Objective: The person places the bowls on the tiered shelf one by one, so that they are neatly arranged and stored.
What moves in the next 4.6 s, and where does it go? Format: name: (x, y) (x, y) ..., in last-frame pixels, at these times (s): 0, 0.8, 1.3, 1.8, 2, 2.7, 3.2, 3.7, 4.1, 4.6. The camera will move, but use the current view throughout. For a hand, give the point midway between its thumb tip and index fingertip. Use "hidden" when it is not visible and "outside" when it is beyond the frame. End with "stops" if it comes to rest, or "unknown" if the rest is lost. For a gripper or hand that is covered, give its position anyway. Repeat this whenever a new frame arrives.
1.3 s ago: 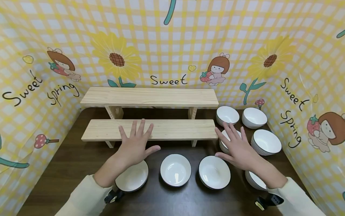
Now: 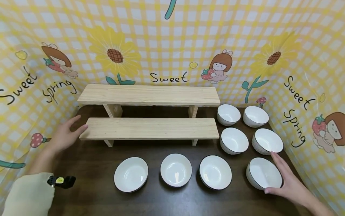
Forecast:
white bowl with dark rim: (264, 174) (264, 174) (263, 174) (263, 174) (264, 171) (262, 154) (243, 137) (220, 124) (199, 115) (170, 105)
left hand: (80, 119) (82, 127) stops
right hand: (260, 170) (257, 173) (255, 172) (255, 172) (256, 170) (254, 153) (236, 136) (215, 123) (195, 114) (166, 105)

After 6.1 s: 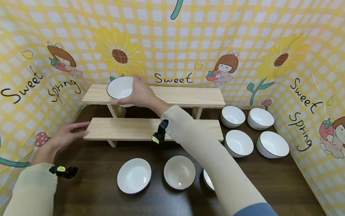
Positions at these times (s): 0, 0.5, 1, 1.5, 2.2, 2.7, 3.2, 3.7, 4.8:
white bowl with dark rim: (122, 91) (121, 90) (118, 87) stops
right hand: (120, 89) (119, 89) (115, 86) (115, 83) (117, 84) (121, 92) (138, 113) (160, 127) (208, 165)

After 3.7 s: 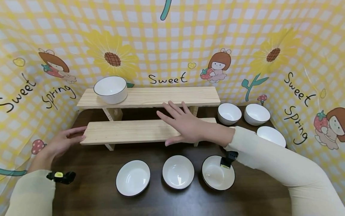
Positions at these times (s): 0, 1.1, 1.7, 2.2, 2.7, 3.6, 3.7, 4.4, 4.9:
white bowl with dark rim: (218, 173) (218, 173) (218, 173) (218, 173) (215, 171) (215, 175) (216, 175) (221, 164) (221, 155)
right hand: (155, 127) (205, 164) (218, 174) (214, 174) (211, 172) (212, 173) (213, 173) (218, 162) (218, 153)

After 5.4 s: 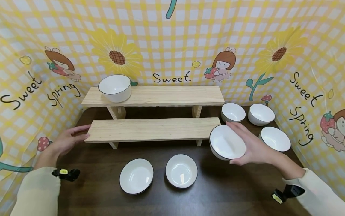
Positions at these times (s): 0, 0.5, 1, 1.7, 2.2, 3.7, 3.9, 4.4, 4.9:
white bowl with dark rim: (227, 143) (221, 132) (211, 113) (188, 102) (171, 96) (150, 87) (149, 87) stops
right hand: (220, 141) (215, 130) (205, 112) (182, 100) (167, 93) (144, 82) (144, 82) stops

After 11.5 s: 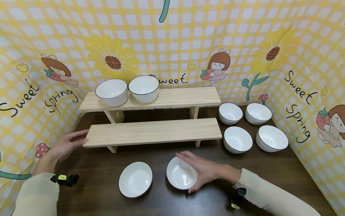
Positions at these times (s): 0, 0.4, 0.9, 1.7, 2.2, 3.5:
white bowl with dark rim: (182, 173) (187, 170) (195, 164) (202, 154) (204, 140) (196, 106)
right hand: (176, 171) (181, 168) (189, 163) (196, 151) (197, 138) (191, 105)

